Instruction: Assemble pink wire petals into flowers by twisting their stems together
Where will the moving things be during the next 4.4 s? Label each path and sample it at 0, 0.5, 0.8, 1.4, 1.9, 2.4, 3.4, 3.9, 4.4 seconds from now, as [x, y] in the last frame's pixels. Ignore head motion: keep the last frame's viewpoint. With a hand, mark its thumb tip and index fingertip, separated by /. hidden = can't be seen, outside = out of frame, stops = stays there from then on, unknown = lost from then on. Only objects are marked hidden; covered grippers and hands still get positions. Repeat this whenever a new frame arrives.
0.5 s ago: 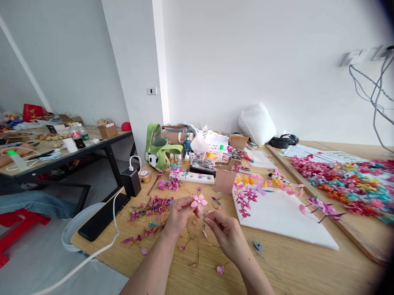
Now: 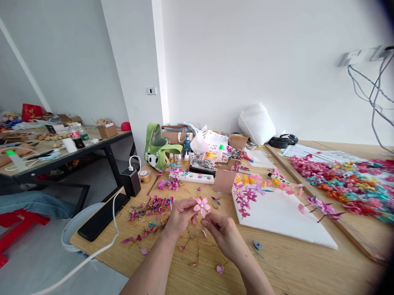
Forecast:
pink wire-petal flower: [202, 206] [193, 196] [197, 199] [204, 203] [205, 204] [207, 203] [200, 202] [205, 184] [217, 191]
left hand: [201, 206]/[206, 206] [193, 197]/[197, 203] [197, 199]/[200, 203] [204, 204]/[206, 203] [207, 206]/[208, 207] [208, 207]/[209, 205] [200, 203]/[201, 205] [201, 186]/[203, 196] unknown
right hand: [203, 221]/[206, 233] [210, 212]/[210, 203] [205, 211]/[201, 205] [207, 206]/[197, 211] [208, 206]/[198, 209] [208, 207]/[201, 205] [203, 213]/[197, 208] [216, 194]/[215, 204] [218, 179]/[219, 189]

